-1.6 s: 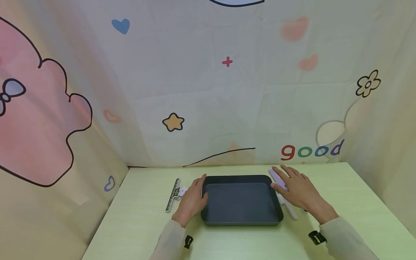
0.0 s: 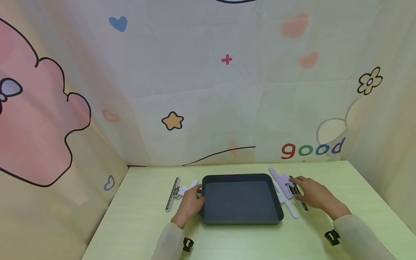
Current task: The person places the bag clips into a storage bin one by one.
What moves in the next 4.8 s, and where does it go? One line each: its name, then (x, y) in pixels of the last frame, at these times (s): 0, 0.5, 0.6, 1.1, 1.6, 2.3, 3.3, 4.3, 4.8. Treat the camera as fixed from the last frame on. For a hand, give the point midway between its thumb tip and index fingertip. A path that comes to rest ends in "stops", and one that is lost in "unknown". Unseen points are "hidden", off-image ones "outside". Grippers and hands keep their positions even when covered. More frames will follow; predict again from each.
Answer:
black patterned bag clip: (297, 191) (297, 191) (297, 191) (296, 191) (297, 191) (300, 189) (291, 183) (275, 183) (265, 188)
right hand: (287, 185) (286, 188) (285, 188) (284, 188) (286, 188) (288, 186) (280, 178) (265, 178) (257, 183)

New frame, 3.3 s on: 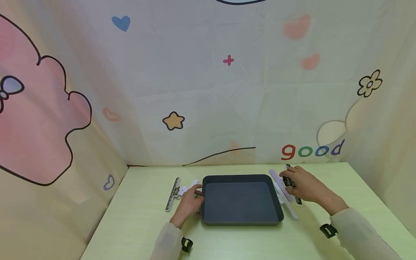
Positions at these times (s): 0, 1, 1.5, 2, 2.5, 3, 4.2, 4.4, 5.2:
black patterned bag clip: (291, 183) (276, 184) (265, 189) (258, 194) (256, 198) (259, 200) stops
right hand: (280, 179) (265, 179) (257, 184) (251, 189) (250, 194) (254, 195) (254, 189) (256, 187) (270, 176)

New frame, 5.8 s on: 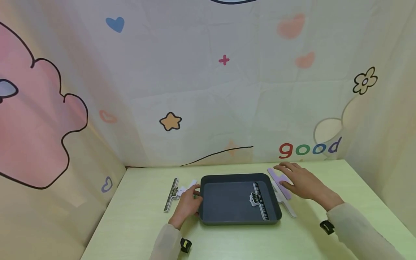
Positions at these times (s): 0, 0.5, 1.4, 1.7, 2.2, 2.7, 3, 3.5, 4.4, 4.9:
purple bag clip: (280, 183) (280, 183) (280, 183) (280, 183) (280, 184) (280, 183) (282, 181) (284, 180) (284, 176) (281, 172)

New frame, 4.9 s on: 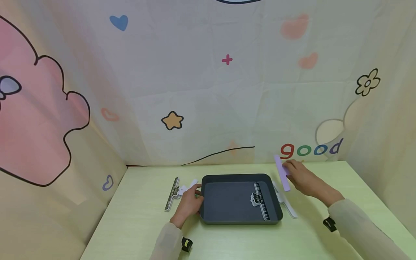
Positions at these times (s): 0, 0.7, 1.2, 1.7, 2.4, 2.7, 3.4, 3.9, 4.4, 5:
purple bag clip: (283, 173) (272, 172) (262, 176) (253, 183) (244, 194) (243, 198) stops
right hand: (282, 168) (272, 168) (263, 171) (254, 178) (247, 188) (245, 192) (244, 195) (243, 193) (243, 190) (251, 182)

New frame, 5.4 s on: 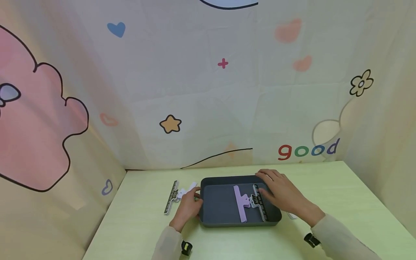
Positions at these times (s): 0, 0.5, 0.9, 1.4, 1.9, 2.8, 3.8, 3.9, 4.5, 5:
white bag clip: (283, 202) (283, 202) (283, 202) (283, 202) (283, 202) (283, 202) (284, 200) (285, 200) (290, 195) (288, 189)
right hand: (256, 179) (268, 178) (274, 180) (279, 185) (279, 192) (273, 192) (274, 193) (275, 193) (280, 187) (278, 182)

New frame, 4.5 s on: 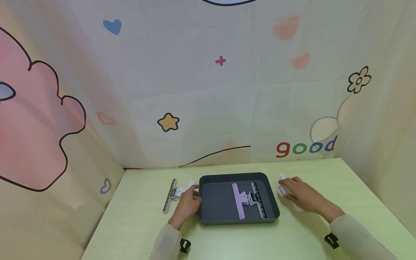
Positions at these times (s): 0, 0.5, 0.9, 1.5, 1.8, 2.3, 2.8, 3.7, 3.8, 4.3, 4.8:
white bag clip: (288, 192) (286, 186) (281, 182) (271, 178) (267, 178) (258, 180) (248, 184) (235, 189) (234, 191) (233, 195) (233, 198)
right hand: (278, 185) (276, 180) (271, 176) (264, 174) (260, 176) (251, 176) (241, 180) (230, 185) (230, 186) (227, 189) (227, 192)

